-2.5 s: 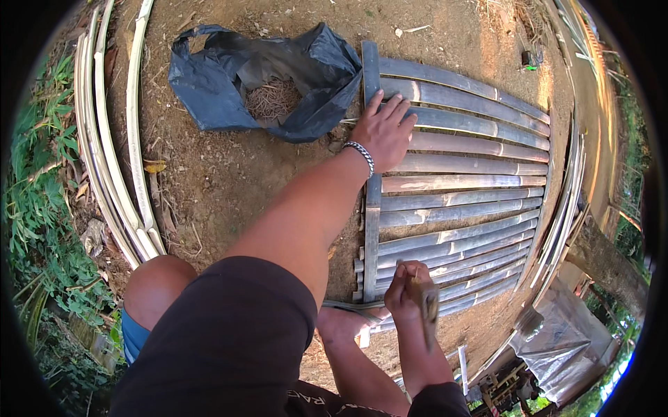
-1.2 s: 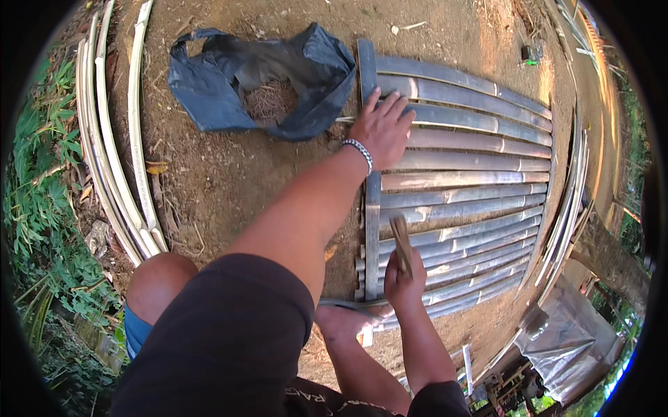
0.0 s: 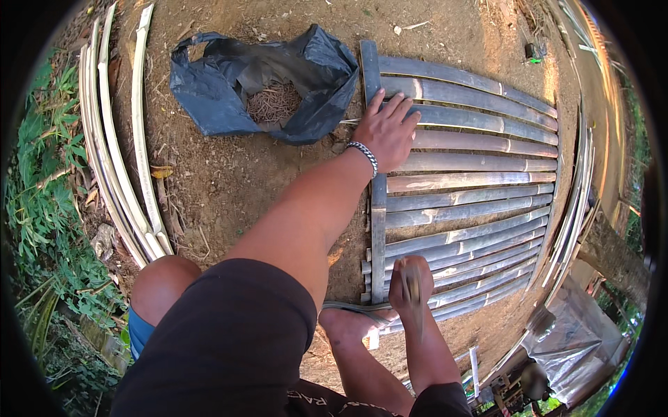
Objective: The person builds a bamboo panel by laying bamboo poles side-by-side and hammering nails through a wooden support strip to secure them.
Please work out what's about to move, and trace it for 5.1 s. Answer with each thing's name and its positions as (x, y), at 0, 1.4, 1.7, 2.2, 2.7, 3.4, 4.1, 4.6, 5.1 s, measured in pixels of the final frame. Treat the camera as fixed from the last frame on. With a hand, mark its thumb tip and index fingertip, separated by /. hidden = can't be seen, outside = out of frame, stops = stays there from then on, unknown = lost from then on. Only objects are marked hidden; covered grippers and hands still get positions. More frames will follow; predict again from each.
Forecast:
wooden-handled hatchet: (412, 290) (342, 250) (332, 232) (341, 224) (319, 209) (334, 230) (394, 229) (446, 256) (382, 233)
right hand: (398, 262)/(396, 263) (349, 285)/(362, 265) (321, 270)/(342, 255) (317, 251)/(337, 249) (297, 246)/(321, 237) (310, 259)/(327, 251) (376, 257)/(394, 247) (405, 271)/(419, 264) (364, 257)/(385, 241)

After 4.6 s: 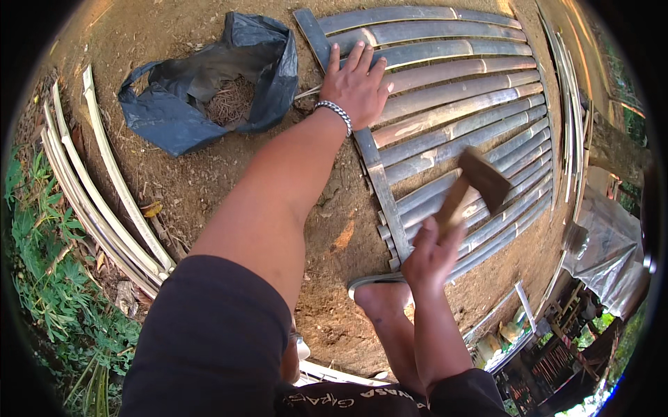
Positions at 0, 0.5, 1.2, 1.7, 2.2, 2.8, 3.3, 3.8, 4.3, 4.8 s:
wooden-handled hatchet: (462, 195) (390, 193) (399, 202) (433, 246) (387, 195) (392, 229) (329, 227) (330, 213) (383, 211) (396, 197)
right hand: (425, 224)/(437, 212) (379, 223)/(396, 200) (380, 221)/(399, 204) (391, 232)/(405, 221) (377, 219)/(388, 208) (373, 239)/(382, 217) (344, 252)/(353, 232) (331, 246)/(345, 227) (366, 244)/(376, 226) (378, 229)/(394, 209)

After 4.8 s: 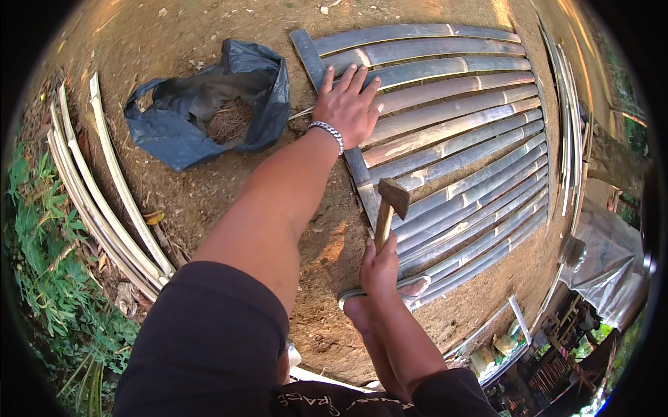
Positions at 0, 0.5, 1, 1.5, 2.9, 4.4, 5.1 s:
wooden-handled hatchet: (386, 214) (345, 236) (365, 221) (379, 208) (409, 227) (410, 183) (413, 229)
right hand: (368, 244)/(384, 225) (360, 267)/(369, 244) (388, 249)/(389, 225) (401, 237)/(403, 210) (386, 250)/(397, 233) (391, 207)/(398, 201) (383, 242)/(399, 220)

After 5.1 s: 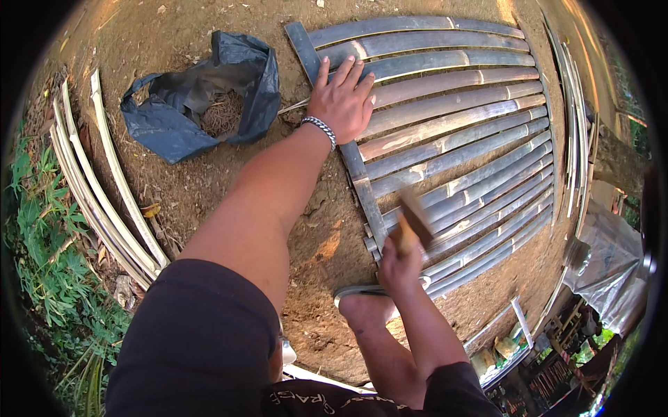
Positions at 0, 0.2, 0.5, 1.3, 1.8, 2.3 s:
wooden-handled hatchet: (409, 225) (391, 206) (384, 210) (406, 212) (419, 249) (396, 200)
right hand: (378, 238)/(395, 216) (381, 235)/(392, 213) (379, 237)/(389, 217) (392, 232)/(400, 224) (384, 240)/(392, 233) (384, 230)/(394, 219)

